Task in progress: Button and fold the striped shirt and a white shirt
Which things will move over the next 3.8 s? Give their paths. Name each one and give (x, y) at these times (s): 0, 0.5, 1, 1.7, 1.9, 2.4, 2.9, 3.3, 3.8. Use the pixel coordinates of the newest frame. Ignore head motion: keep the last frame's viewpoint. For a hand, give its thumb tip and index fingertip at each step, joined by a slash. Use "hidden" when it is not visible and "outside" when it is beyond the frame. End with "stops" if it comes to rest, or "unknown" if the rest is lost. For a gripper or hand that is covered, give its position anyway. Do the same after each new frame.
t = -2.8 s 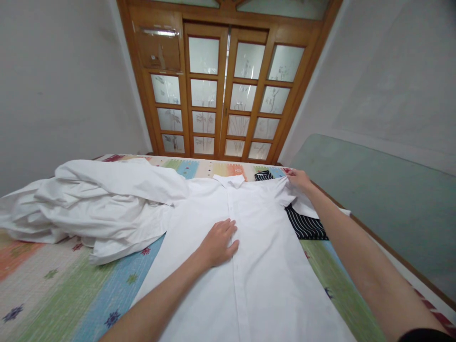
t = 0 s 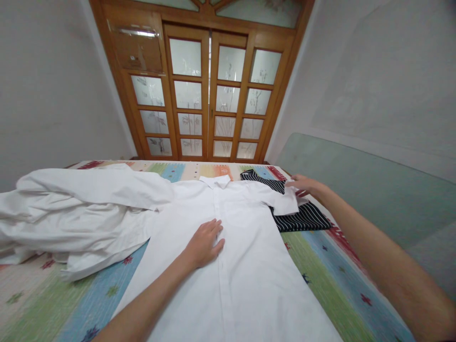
white button-up shirt: (221, 239) (220, 238) (216, 230) stops
left hand: (221, 241)/(224, 230) (222, 242)/(225, 231) (216, 233)/(218, 224) (210, 189)/(213, 187) (210, 186)/(212, 188) (209, 181)/(211, 183) (208, 179)/(208, 180) (210, 179)/(209, 182) (211, 185)/(214, 186)
right hand: (284, 185)/(288, 181) (220, 198)/(219, 194) (212, 191)/(217, 185) (220, 190)/(219, 182) (220, 190)/(219, 179) (219, 191)/(219, 181) (213, 190)/(215, 185) (213, 191)/(215, 188) (219, 189)/(216, 185)

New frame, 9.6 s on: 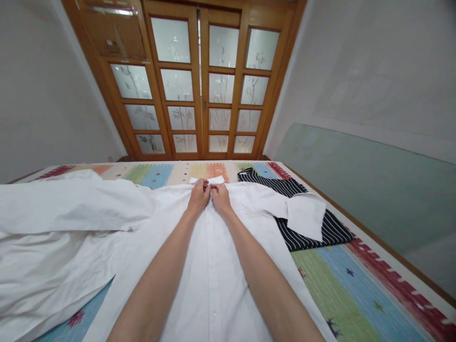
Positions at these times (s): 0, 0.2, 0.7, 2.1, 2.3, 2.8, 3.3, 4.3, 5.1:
white button-up shirt: (211, 246) (211, 246) (212, 246) (210, 249) (211, 251) stops
left hand: (208, 187)/(209, 185) (208, 187)/(209, 184) (209, 188)/(208, 187) (199, 197)/(200, 197) (202, 204)/(200, 196) (201, 208)/(208, 204) (205, 210)/(213, 210) (207, 201)/(209, 202) (207, 202)/(210, 201)
right hand: (213, 190)/(207, 187) (211, 190)/(208, 187) (213, 189)/(211, 189) (211, 194)/(209, 193) (210, 197)/(208, 191) (216, 205)/(208, 204) (210, 202)/(210, 203) stops

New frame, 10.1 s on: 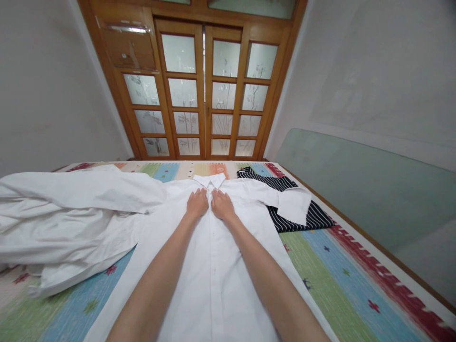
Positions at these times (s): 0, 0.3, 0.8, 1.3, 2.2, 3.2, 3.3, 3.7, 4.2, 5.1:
left hand: (205, 197)/(208, 192) (205, 200)/(207, 192) (210, 205)/(215, 201) (210, 203)/(212, 204) (204, 199)/(204, 192) (201, 195)/(207, 188) (201, 195)/(209, 188) (209, 194)/(213, 190) (210, 193)/(211, 187) (205, 205)/(209, 202)
right hand: (214, 200)/(211, 192) (213, 202)/(211, 195) (212, 197)/(208, 191) (209, 194)/(205, 191) (212, 199)/(211, 192) (211, 215)/(208, 210) (211, 215)/(207, 212) (213, 214)/(207, 213) (210, 211)/(211, 215) (210, 209)/(212, 212)

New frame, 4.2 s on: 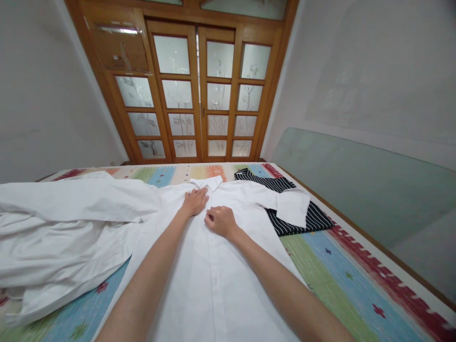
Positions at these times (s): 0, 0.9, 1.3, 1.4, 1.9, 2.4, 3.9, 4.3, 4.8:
left hand: (207, 197)/(208, 191) (203, 210)/(206, 206) (209, 217)/(215, 215) (209, 216)/(214, 215) (208, 215)/(209, 216) (207, 214)/(210, 215) (207, 215)/(209, 215) (210, 214)/(208, 220) (208, 216)/(208, 220)
right hand: (207, 216)/(208, 220) (208, 214)/(210, 217) (211, 211)/(211, 215) (212, 211)/(212, 215) (214, 211)/(213, 216) stops

